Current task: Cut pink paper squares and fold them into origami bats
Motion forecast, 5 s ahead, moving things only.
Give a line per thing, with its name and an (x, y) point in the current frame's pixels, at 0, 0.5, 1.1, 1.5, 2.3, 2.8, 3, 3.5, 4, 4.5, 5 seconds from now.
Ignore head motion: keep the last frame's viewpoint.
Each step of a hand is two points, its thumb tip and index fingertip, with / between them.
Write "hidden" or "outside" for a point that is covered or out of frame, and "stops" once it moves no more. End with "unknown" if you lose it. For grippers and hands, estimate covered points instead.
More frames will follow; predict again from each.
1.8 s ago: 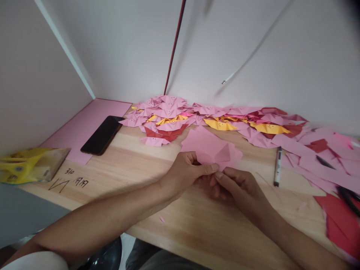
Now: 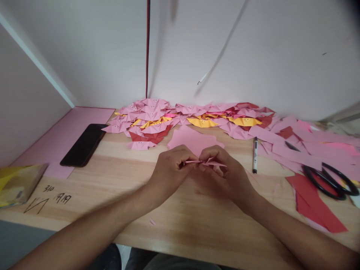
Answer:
left hand: (197, 163)/(201, 166) (201, 164)/(205, 168) (199, 158)/(198, 161) (198, 159)/(199, 159) (196, 163)/(201, 160) (192, 166)/(201, 164) (192, 165)/(202, 163) (205, 164)/(202, 164) (197, 162)/(199, 165) stops
right hand: (202, 165)/(203, 161) (207, 168)/(204, 168) (206, 161)/(206, 160) (206, 161)/(206, 160) (206, 162)/(207, 162) (205, 159)/(205, 164) (205, 158)/(206, 167) (205, 160)/(206, 167) (205, 161)/(205, 166) (207, 162)/(204, 164) (208, 164)/(205, 166)

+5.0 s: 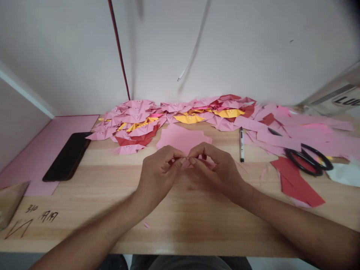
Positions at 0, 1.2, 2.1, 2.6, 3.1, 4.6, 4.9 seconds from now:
partly folded pink origami paper: (188, 161) (184, 151) (182, 158) (182, 158) (182, 156) (181, 159) (180, 163)
left hand: (183, 160)/(188, 163) (172, 156)/(180, 160) (179, 175)/(184, 176) (182, 162)/(180, 163) (181, 163)/(180, 164) (183, 164)/(175, 176) (179, 164)/(171, 183)
right hand: (194, 161)/(192, 162) (196, 165)/(193, 169) (186, 161)/(190, 173) (187, 160)/(186, 169) (186, 160)/(185, 168) (186, 165)/(193, 171) (188, 167)/(194, 173)

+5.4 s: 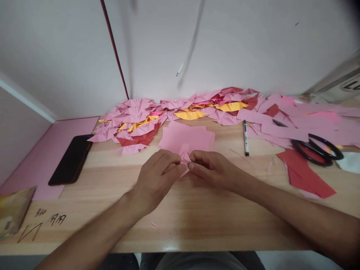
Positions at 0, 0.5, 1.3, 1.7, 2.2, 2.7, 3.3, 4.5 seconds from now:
left hand: (180, 169)/(186, 170) (181, 171)/(187, 171) (184, 163)/(182, 164) (183, 162)/(183, 164) (183, 162)/(179, 168) (184, 165)/(181, 174) (185, 162)/(171, 174) (187, 169)/(181, 182)
right hand: (189, 167)/(198, 171) (188, 164)/(197, 169) (185, 163)/(192, 172) (186, 162)/(193, 170) (188, 166)/(195, 170) (191, 169)/(197, 170) (188, 163)/(194, 167) (187, 167)/(192, 176)

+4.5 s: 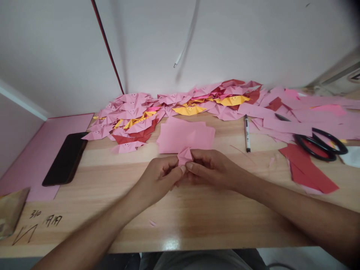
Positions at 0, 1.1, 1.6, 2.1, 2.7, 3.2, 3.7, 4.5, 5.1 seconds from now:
left hand: (186, 167)/(181, 180) (184, 164)/(180, 168) (183, 165)/(188, 163) (184, 161)/(182, 162) (184, 161)/(181, 162) (183, 161)/(181, 161) (184, 161)/(175, 163) (186, 163)/(181, 166) (185, 161)/(181, 177)

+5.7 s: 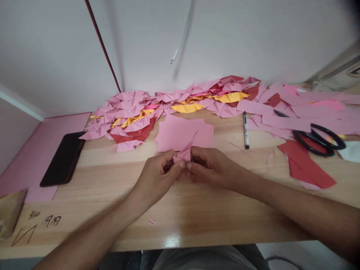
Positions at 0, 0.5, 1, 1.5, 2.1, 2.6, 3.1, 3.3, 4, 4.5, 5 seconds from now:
left hand: (184, 163)/(180, 172) (184, 161)/(181, 174) (184, 161)/(177, 177) (182, 165)/(178, 181) (181, 165)/(177, 179) (183, 164)/(179, 164) (182, 164)/(182, 164) (183, 165)/(183, 166) (179, 165)/(181, 167) (181, 167)/(184, 170) (179, 168)/(182, 170)
right hand: (187, 166)/(195, 171) (184, 166)/(187, 170) (185, 165)/(191, 170) (186, 166)/(191, 169) (188, 166)/(193, 169) (187, 165)/(198, 167) (188, 166)/(200, 164) (189, 167)/(200, 164) (185, 164)/(191, 163) (186, 162)/(190, 166) (185, 165)/(192, 166)

